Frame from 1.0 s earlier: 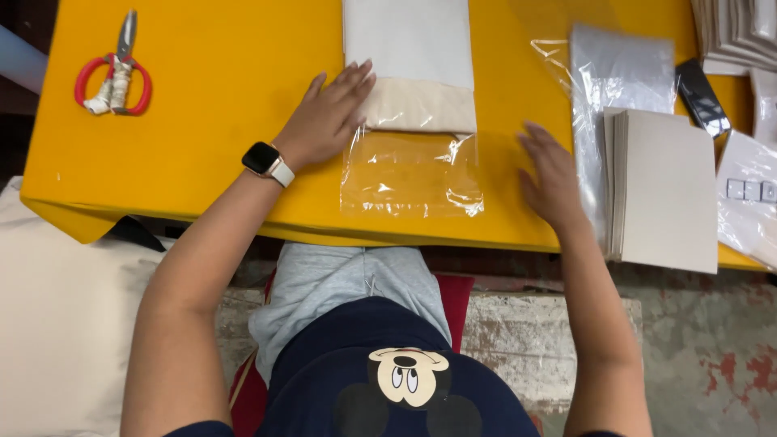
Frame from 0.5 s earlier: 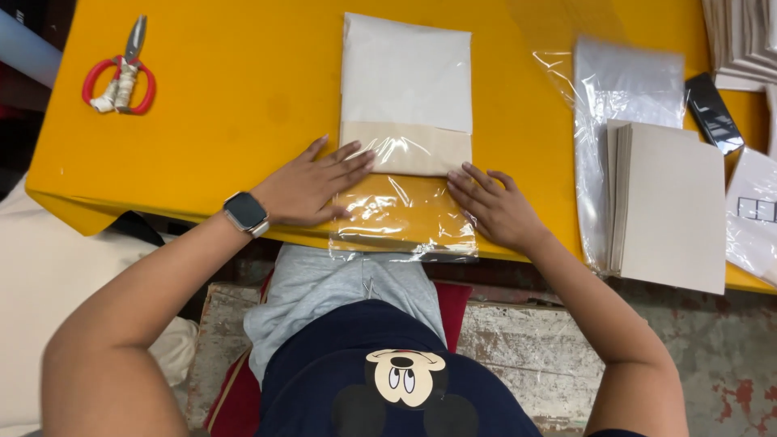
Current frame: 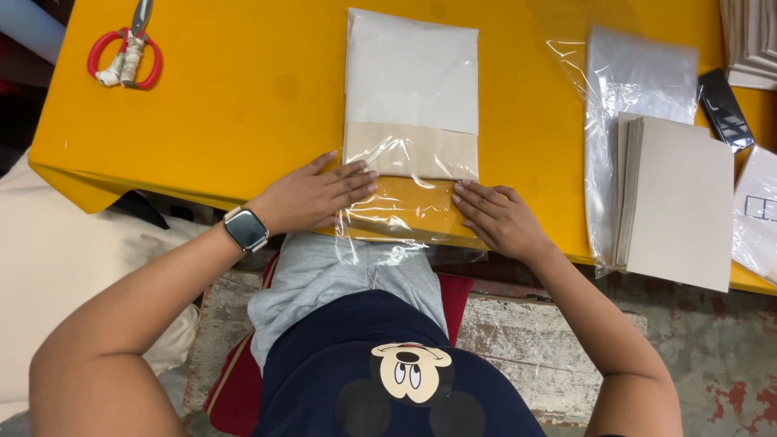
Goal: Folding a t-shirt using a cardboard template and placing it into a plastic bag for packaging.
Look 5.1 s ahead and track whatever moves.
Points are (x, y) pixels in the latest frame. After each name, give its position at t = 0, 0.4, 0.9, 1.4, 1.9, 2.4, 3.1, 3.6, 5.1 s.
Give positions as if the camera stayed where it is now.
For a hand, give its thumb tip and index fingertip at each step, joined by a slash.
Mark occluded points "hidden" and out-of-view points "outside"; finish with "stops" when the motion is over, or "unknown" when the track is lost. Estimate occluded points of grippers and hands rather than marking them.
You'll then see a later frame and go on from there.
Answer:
folded cream t-shirt in clear plastic bag: (412, 100) (411, 101) (411, 99) (412, 96) (418, 97) (407, 124) (405, 122) (404, 117) (406, 129)
left hand: (341, 223)/(376, 188) (356, 194)/(372, 186) (344, 124)/(347, 131) (346, 116)/(344, 126) (427, 119)/(426, 60) (416, 154)/(416, 70) (412, 119)/(407, 61) (394, 140)/(380, 88) (380, 90)/(370, 56)
right hand: (462, 221)/(451, 199) (486, 185)/(470, 187) (488, 137)/(473, 146) (485, 130)/(472, 143) (481, 134)/(473, 146) (452, 97)/(447, 68) (430, 91)/(422, 57) (463, 150)/(465, 149) (457, 85)/(466, 62)

